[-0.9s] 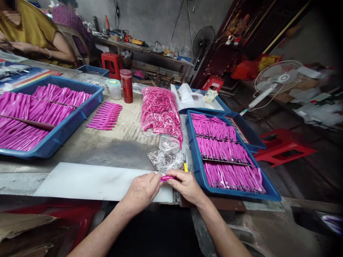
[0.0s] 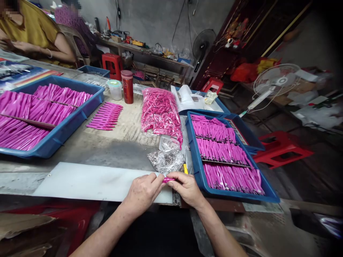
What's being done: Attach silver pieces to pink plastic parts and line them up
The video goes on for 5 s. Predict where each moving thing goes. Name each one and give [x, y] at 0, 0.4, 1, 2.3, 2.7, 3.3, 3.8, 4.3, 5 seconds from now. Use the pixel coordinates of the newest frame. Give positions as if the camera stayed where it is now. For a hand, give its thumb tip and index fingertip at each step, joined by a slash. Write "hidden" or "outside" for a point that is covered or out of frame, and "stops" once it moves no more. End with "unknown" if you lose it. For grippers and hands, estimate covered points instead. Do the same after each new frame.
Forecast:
long pink plastic part: [164, 181] [164, 181] [164, 180] [161, 174] [161, 174] [160, 173] [160, 173] [161, 175] [161, 177]
small dark pink plastic clip: [168, 179] [168, 179] [169, 180] [165, 173] [164, 173] [164, 173] [165, 173] [163, 175] hidden
left hand: [164, 183]/[162, 181] [164, 183]/[162, 182] [164, 183]/[161, 182] [158, 175]/[157, 174] [158, 176]/[156, 175] [158, 175]/[157, 174] [158, 176]/[156, 175] [159, 177]/[157, 176] [159, 178]/[156, 178]
right hand: [168, 182]/[164, 179] [168, 182]/[164, 180] [168, 181]/[165, 179] [169, 160]/[168, 162] [172, 159]/[171, 164] [170, 179]/[170, 185] [171, 180]/[169, 185] [167, 174]/[168, 181] [166, 173]/[166, 180]

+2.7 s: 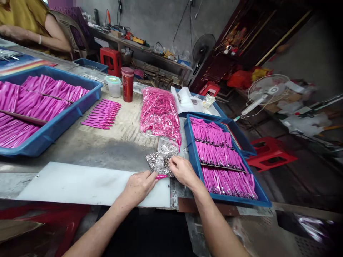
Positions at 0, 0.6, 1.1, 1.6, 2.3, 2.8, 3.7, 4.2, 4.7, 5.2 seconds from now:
right hand: [171, 162]/[169, 166] [169, 182]/[168, 188] [169, 183]/[167, 188] [166, 178]/[167, 185] [165, 176]/[164, 183] [164, 176]/[164, 182] [168, 162]/[168, 165] [167, 163]/[166, 164] [168, 162]/[168, 166] [165, 177]/[167, 184]

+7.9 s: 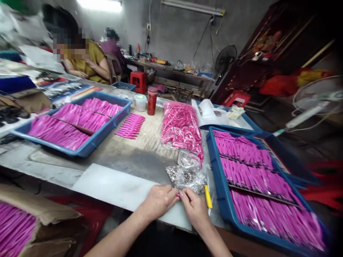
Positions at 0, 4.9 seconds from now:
long pink plastic part: [178, 195] [127, 137]
left hand: [178, 197]/[174, 197] [135, 132]/[130, 137]

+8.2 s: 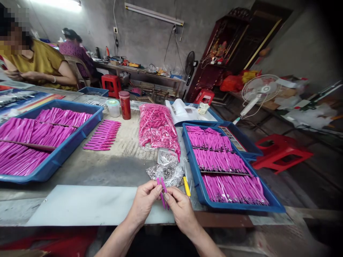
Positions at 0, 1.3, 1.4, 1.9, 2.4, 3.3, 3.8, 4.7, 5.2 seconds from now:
long pink plastic part: [161, 191] [162, 193] [162, 193] [162, 193] [162, 194] [161, 192] [161, 192] [161, 181] [166, 187]
pink plastic strip with metal tip: [163, 187] [164, 199] [164, 199] [164, 200] [164, 200] [163, 198] [162, 198] [162, 181] [167, 187]
right hand: [165, 193]/[158, 195] [164, 194]/[158, 197] [164, 193]/[158, 196] [163, 194]/[157, 196] [163, 194]/[157, 196] [161, 190]/[158, 198] [161, 188]/[159, 197] [167, 183]/[163, 184] [168, 188]/[164, 190]

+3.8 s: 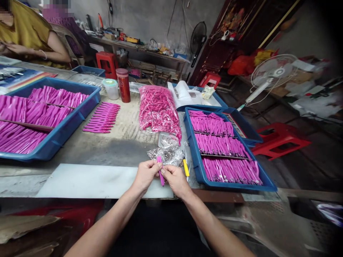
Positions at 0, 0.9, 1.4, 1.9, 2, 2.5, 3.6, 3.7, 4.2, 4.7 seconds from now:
long pink plastic part: [161, 171] [161, 162] [166, 167] [167, 165] [166, 165] [154, 154] [148, 150] [148, 150] [154, 157] [160, 166]
pink plastic strip with metal tip: [162, 177] [162, 162] [167, 167] [167, 165] [167, 165] [154, 154] [149, 150] [149, 150] [155, 157] [160, 166]
small dark pink plastic clip: hidden hidden hidden hidden hidden hidden [148, 125] [151, 125] [165, 151] [171, 163]
left hand: [164, 164]/[161, 171] [161, 165]/[162, 171] [165, 170]/[168, 175] [168, 168]/[172, 168] [167, 167]/[170, 165] [152, 155]/[153, 155] [146, 152]/[148, 152] [147, 152]/[148, 152] [152, 160]/[153, 157] [158, 169]/[158, 166]
right hand: [161, 168]/[159, 176] [167, 164]/[163, 164] [168, 168]/[164, 170] [170, 162]/[169, 169] [170, 161]/[169, 168] [156, 148]/[156, 156] [149, 127]/[148, 128] [151, 128]/[149, 130] [163, 154]/[160, 148] [169, 164]/[163, 159]

